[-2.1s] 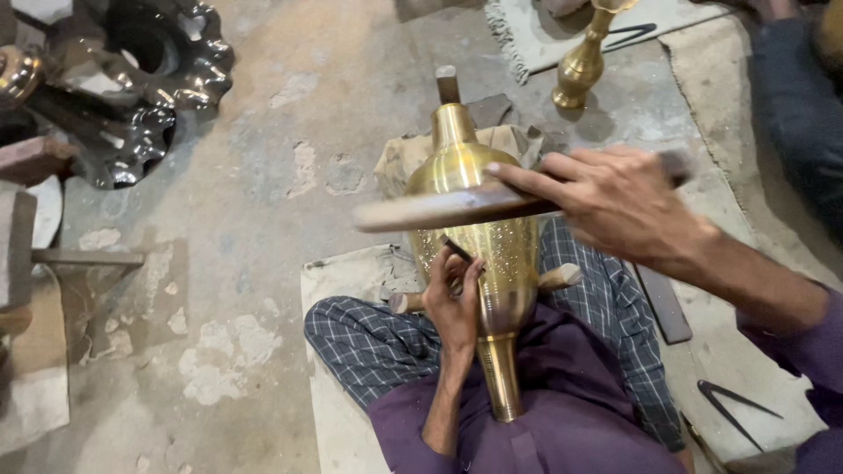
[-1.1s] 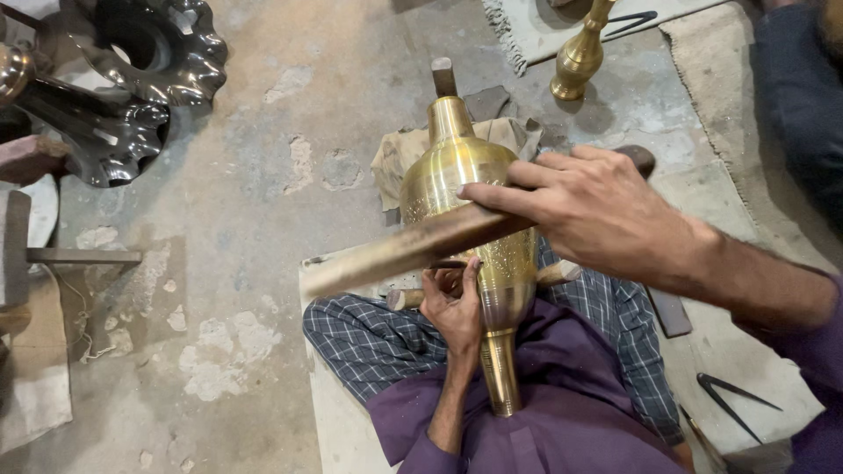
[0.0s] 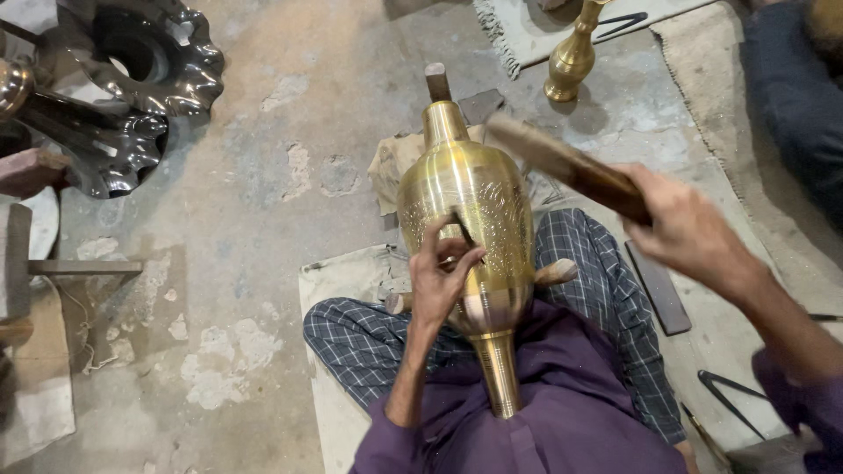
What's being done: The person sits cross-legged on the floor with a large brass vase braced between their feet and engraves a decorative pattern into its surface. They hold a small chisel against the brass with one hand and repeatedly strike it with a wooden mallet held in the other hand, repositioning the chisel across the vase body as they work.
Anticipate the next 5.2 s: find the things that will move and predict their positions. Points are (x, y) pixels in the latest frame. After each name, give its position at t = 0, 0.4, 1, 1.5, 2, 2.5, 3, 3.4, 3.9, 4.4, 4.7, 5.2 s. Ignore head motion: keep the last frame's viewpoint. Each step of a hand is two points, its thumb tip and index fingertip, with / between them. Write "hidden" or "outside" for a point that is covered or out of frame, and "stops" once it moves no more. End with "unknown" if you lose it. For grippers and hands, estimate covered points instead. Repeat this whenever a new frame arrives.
wooden mallet stick: (593, 179) (576, 226) (579, 220) (581, 236) (585, 247) (630, 237) (658, 262) (585, 244) (586, 240) (557, 209) (545, 196) (497, 213)
small metal chisel: (466, 236) (496, 235) (505, 235) (512, 242) (517, 250) (515, 252) (524, 260) (508, 247) (512, 252) (487, 240) (471, 242) (454, 260)
left hand: (479, 246)/(460, 217) (492, 258)/(496, 224) (491, 259)/(501, 223) (497, 262)/(514, 228) (495, 268)/(518, 239) (497, 270)/(521, 238) (500, 275)/(522, 248) (492, 267)/(509, 234) (495, 269)/(517, 241) (482, 260)/(480, 228) (477, 257)/(464, 232) (471, 267)/(453, 253)
right hand: (628, 219)/(612, 170) (606, 267)/(602, 217) (616, 258)/(610, 221) (605, 271)/(604, 234) (607, 283)/(610, 246) (607, 277)/(622, 249) (600, 277)/(614, 269) (611, 279)/(609, 227) (622, 270)/(616, 228) (615, 223)/(582, 194) (589, 193)/(534, 175) (544, 207)/(495, 196)

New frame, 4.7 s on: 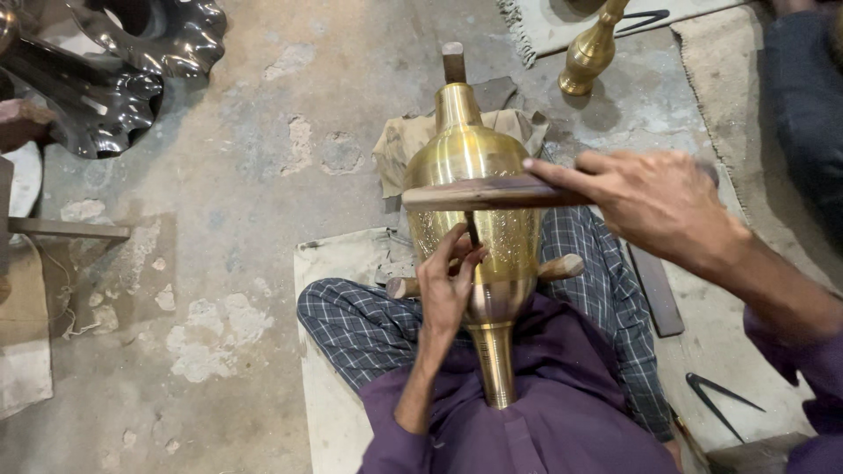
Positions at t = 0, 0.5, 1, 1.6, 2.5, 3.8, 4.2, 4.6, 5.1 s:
wooden mallet stick: (553, 190) (504, 204) (516, 197) (470, 217) (562, 198) (616, 228) (584, 238) (642, 228) (595, 247)
small metal chisel: (473, 232) (455, 248) (449, 249) (449, 256) (469, 236) (512, 244) (516, 247) stops
left hand: (478, 248)/(467, 221) (471, 257)/(454, 241) (473, 254)/(452, 246) (471, 257)/(454, 249) (480, 249)/(465, 222) (494, 263)/(515, 231) (495, 264)/(520, 237) stops
right hand: (598, 190)/(544, 168) (553, 201)/(504, 186) (547, 199)/(496, 171) (514, 209)/(463, 185) (603, 196)/(574, 186) (624, 257)/(627, 227) (620, 264)/(614, 236) (611, 260)/(614, 254) (636, 268)/(633, 249)

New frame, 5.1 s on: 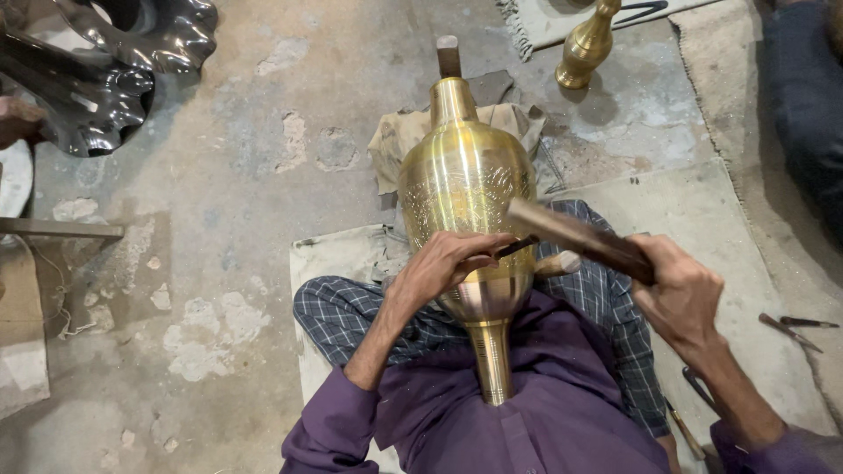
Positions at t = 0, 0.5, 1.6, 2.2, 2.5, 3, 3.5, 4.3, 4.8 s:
wooden mallet stick: (593, 242) (580, 248) (614, 205) (566, 160) (506, 171) (477, 193) (506, 188) (458, 185) (522, 184)
small metal chisel: (514, 246) (515, 253) (500, 240) (480, 229) (457, 237) (447, 249) (443, 255) (445, 250) (450, 247)
left hand: (492, 265)/(516, 235) (495, 267)/(522, 241) (486, 259)/(500, 227) (480, 249)/(476, 217) (469, 249)/(453, 227) (468, 256)/(444, 242) (465, 257)/(445, 254) (466, 253)/(449, 246) (465, 255)/(444, 236)
right hand: (634, 263)/(630, 244) (611, 267)/(607, 243) (623, 231)/(628, 182) (585, 199)/(567, 143) (566, 196)/(521, 152) (500, 180)/(468, 156) (516, 183)/(476, 166) (510, 182)/(467, 148) (523, 186)/(487, 168)

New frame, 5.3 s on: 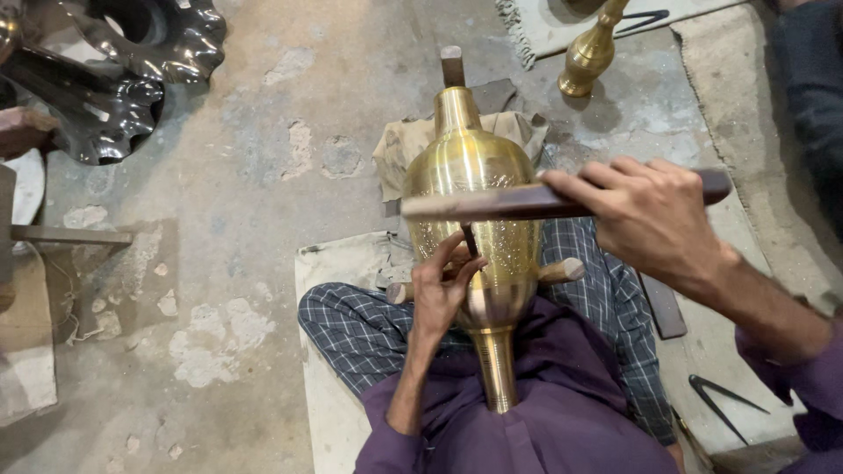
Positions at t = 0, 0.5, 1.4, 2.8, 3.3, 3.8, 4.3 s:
wooden mallet stick: (564, 199) (595, 232) (647, 226) (652, 237) (645, 244) (610, 245) (604, 213)
small metal chisel: (470, 241) (507, 249) (505, 254) (515, 259) (514, 264) (485, 239) (481, 243)
left hand: (481, 259)/(470, 233) (490, 268)/(507, 243) (492, 273)/(509, 241) (494, 276)/(520, 247) (494, 278)/(521, 250) (482, 261)/(487, 228) (478, 264)/(480, 230)
right hand: (583, 194)/(558, 173) (631, 260)/(627, 224) (619, 266)/(630, 238) (612, 263)/(624, 241) (613, 267)/(623, 249) (644, 281)/(634, 238) (625, 240)/(602, 196)

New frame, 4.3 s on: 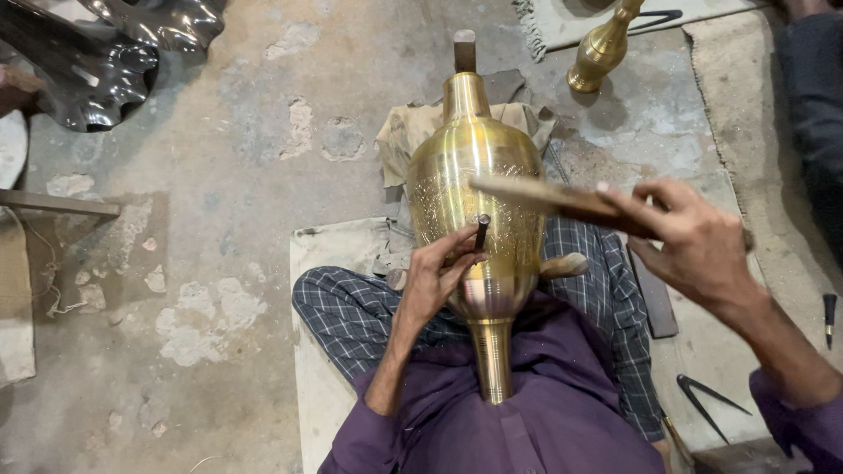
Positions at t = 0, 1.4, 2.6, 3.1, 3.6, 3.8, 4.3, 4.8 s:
wooden mallet stick: (606, 211) (558, 173) (565, 190) (565, 195) (635, 244) (600, 244) (638, 260) (601, 188)
small metal chisel: (481, 234) (444, 243) (460, 236) (485, 236) (490, 251) (476, 236) (481, 220) (498, 224)
left hand: (477, 255)/(481, 221) (467, 251)/(442, 231) (475, 247)/(458, 217) (486, 248)/(494, 219) (485, 265)/(504, 235) (477, 253)/(488, 227) (493, 241)/(482, 199) (494, 244)/(502, 203)
right hand: (625, 239)/(605, 193) (569, 176)/(508, 153) (584, 186)/(535, 162) (602, 231)/(585, 174) (609, 246)/(618, 215) (622, 256)/(615, 226) (554, 284)/(567, 277) (599, 243)/(612, 181)

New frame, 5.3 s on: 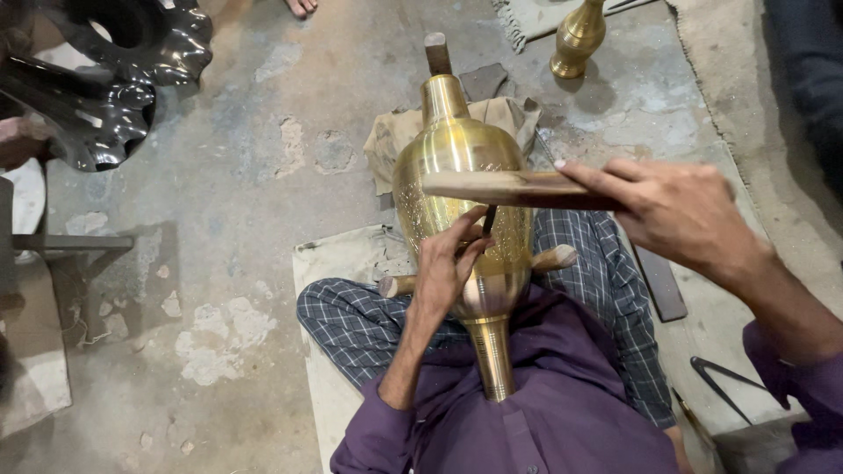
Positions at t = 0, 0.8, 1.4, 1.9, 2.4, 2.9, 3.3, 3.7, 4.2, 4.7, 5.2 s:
wooden mallet stick: (569, 190) (558, 186) (535, 174) (575, 190) (544, 173) (595, 171) (590, 199) (599, 200) (584, 210) (590, 212) (600, 213)
small metal chisel: (489, 221) (472, 227) (478, 224) (476, 221) (481, 222) (497, 222) (505, 223) (483, 217) (495, 219) (505, 223) (507, 224)
left hand: (489, 237)/(486, 201) (486, 242)/(467, 210) (485, 241)/(472, 209) (484, 240)/(468, 205) (484, 244)/(476, 209) (490, 244)/(492, 206) (495, 248)/(501, 208) (481, 237)/(479, 201) (487, 244)/(493, 205) (494, 246)/(502, 207) (493, 247)/(501, 209)
right hand: (599, 203)/(567, 170) (577, 183)/(531, 161) (584, 196)/(553, 144) (593, 206)/(556, 166) (592, 196)/(559, 145) (605, 210)/(600, 140) (618, 209)/(592, 173) (630, 240)/(614, 177) (615, 241)/(590, 187) (625, 236)/(606, 193) (627, 237)/(612, 194)

